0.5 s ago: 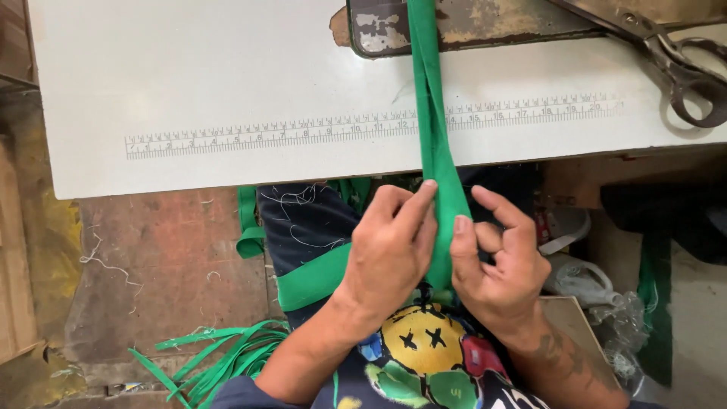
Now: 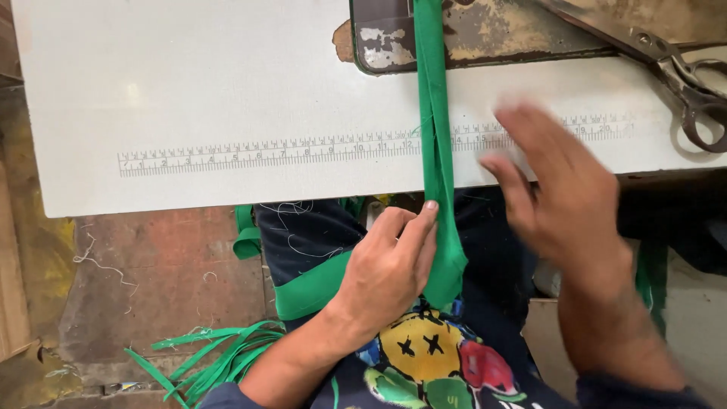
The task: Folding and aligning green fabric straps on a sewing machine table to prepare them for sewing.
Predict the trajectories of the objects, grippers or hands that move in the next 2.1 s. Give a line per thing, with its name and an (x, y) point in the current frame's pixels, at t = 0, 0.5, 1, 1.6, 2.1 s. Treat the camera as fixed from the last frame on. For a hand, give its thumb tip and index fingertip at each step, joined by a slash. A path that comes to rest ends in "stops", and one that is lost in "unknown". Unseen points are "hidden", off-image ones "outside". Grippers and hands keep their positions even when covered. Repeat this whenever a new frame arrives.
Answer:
long green fabric strap: (444, 204) (445, 187) (438, 184) (437, 138) (430, 77)
left hand: (433, 221)/(432, 203) (437, 224)/(439, 206) (421, 219)/(427, 222) (415, 161)/(430, 118) (406, 102)/(419, 50)
right hand: (486, 166)/(501, 124) (431, 164)/(426, 92) (423, 171)/(424, 93) (426, 170)/(425, 88) (427, 107)/(416, 27)

